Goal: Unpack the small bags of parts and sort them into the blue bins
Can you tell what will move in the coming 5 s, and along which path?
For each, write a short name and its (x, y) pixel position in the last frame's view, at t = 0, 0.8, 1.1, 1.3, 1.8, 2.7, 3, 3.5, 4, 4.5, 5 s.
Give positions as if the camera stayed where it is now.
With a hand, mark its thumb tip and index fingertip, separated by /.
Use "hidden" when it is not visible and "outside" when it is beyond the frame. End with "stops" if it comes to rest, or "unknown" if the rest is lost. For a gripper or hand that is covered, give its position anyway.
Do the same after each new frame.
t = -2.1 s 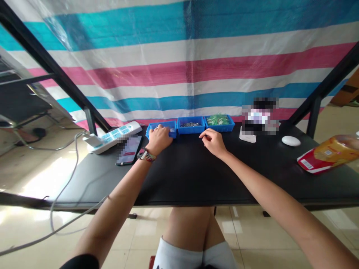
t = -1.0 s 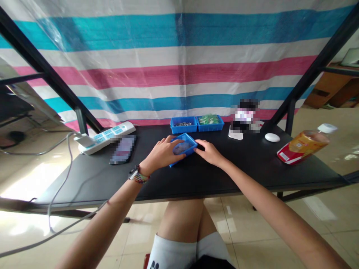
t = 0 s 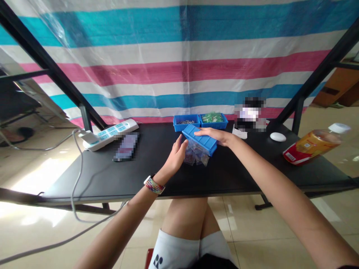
blue plastic bin: (200, 140) (201, 140) (201, 137) (203, 132) (201, 124) (154, 125) (157, 124) stops
blue plastic bin: (186, 123) (186, 123) (186, 123) (186, 123) (186, 123) (185, 123) (185, 124) (184, 130) (186, 132) (192, 138) (221, 142)
bunch of metal rivets: (186, 122) (186, 122) (186, 122) (186, 122) (186, 122) (184, 121) (185, 123) (185, 129) (187, 131) (192, 136) (221, 143)
left hand: (185, 140)/(183, 133) (210, 167)/(205, 150) (206, 166)/(205, 153) (208, 168)/(207, 155) (195, 151)/(192, 141) (151, 124)/(146, 122) (154, 123)/(143, 119) (155, 124)/(143, 118) (157, 123)/(151, 122) (158, 125)/(151, 121) (200, 160)/(198, 146)
right hand: (192, 134)/(188, 133) (194, 139)/(189, 132) (194, 134)/(190, 128) (199, 126)/(194, 123) (205, 121)/(208, 109) (196, 134)/(191, 122) (194, 132)/(190, 127) (199, 127)/(202, 128) (196, 131)/(199, 134) (202, 135)/(207, 134) (232, 148)/(236, 142)

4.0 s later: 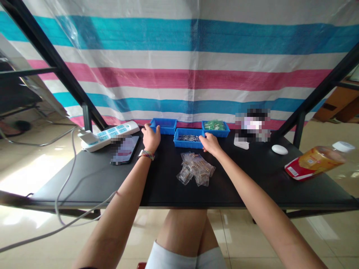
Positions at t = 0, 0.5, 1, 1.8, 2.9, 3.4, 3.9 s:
blue plastic bin: (189, 139) (195, 145) (225, 152) (223, 154) (212, 150) (219, 142) (194, 124)
bunch of small clear bags: (196, 169) (196, 169) (200, 169) (200, 163) (191, 161) (194, 160) (197, 163)
bunch of metal rivets: (189, 137) (195, 143) (225, 153) (223, 156) (198, 163) stops
left hand: (160, 127)/(153, 125) (160, 129)/(153, 124) (202, 169)/(200, 154) (199, 161)/(196, 161) (197, 154)/(192, 156) (200, 160)/(200, 151) (203, 165)/(205, 151)
right hand: (198, 138)/(201, 141) (205, 143)/(210, 142) (235, 158)/(239, 153) (228, 167)/(239, 154) (217, 166)/(218, 151) (225, 155)/(232, 140) (201, 119)/(204, 118)

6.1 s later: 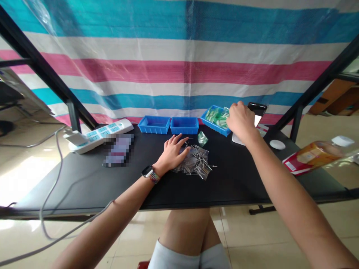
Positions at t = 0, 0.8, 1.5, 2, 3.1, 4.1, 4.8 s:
blue plastic bin: (218, 120) (229, 156) (228, 155) (221, 147) (230, 126) (212, 127) (213, 126)
bunch of small green bags: (218, 117) (231, 154) (229, 154) (220, 147) (215, 151) stops
left hand: (190, 148)/(188, 138) (199, 159)/(201, 144) (204, 158)/(203, 146) (206, 173)/(209, 153) (206, 167)/(210, 151) (185, 138)/(186, 130) (176, 133)/(173, 122)
right hand: (233, 115)/(232, 111) (245, 157)/(240, 156) (240, 157)/(235, 158) (234, 148)/(228, 136) (243, 124)/(234, 113) (215, 122)/(214, 117) (205, 126)/(207, 131)

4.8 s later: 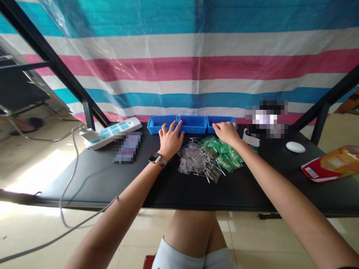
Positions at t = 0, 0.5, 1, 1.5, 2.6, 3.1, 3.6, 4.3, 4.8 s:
bunch of small clear bags: (195, 161) (195, 161) (202, 164) (198, 156) (186, 154) (186, 155) (189, 156) (184, 155) (184, 156)
bunch of metal rivets: (208, 162) (208, 162) (208, 164) (207, 161) (192, 164) (195, 166) (197, 160) (193, 160) (193, 160)
bunch of small green bags: (224, 154) (224, 154) (218, 152) (206, 147) (206, 153) (199, 153) (203, 148) (209, 152) (207, 153)
left hand: (183, 132)/(181, 121) (184, 131)/(182, 121) (203, 176)/(210, 152) (196, 156)/(199, 150) (194, 158)/(197, 136) (191, 171)/(194, 141) (194, 156)/(195, 142) (185, 139)/(180, 138) (178, 146)/(176, 131)
right hand: (213, 125)/(215, 130) (227, 136)/(223, 130) (218, 170)/(219, 143) (205, 155)/(201, 146) (209, 148)/(209, 132) (199, 172)/(195, 139) (196, 154)/(196, 147) (212, 143)/(208, 136) (202, 147)/(199, 141)

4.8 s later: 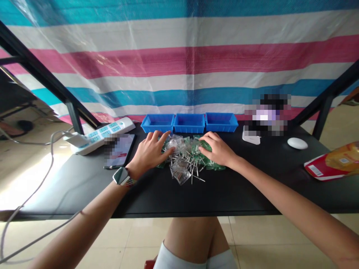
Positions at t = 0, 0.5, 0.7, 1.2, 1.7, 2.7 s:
bunch of small clear bags: (181, 158) (187, 162) (188, 164) (190, 163) (186, 161) (186, 161)
left hand: (174, 148)/(171, 132) (191, 158)/(187, 140) (186, 151)/(184, 138) (185, 162)/(187, 141) (180, 140)/(179, 123) (180, 128)/(181, 121)
right hand: (200, 148)/(197, 142) (195, 151)/(191, 141) (197, 149)/(194, 136) (199, 170)/(194, 142) (213, 132)/(210, 119) (216, 131)/(212, 119)

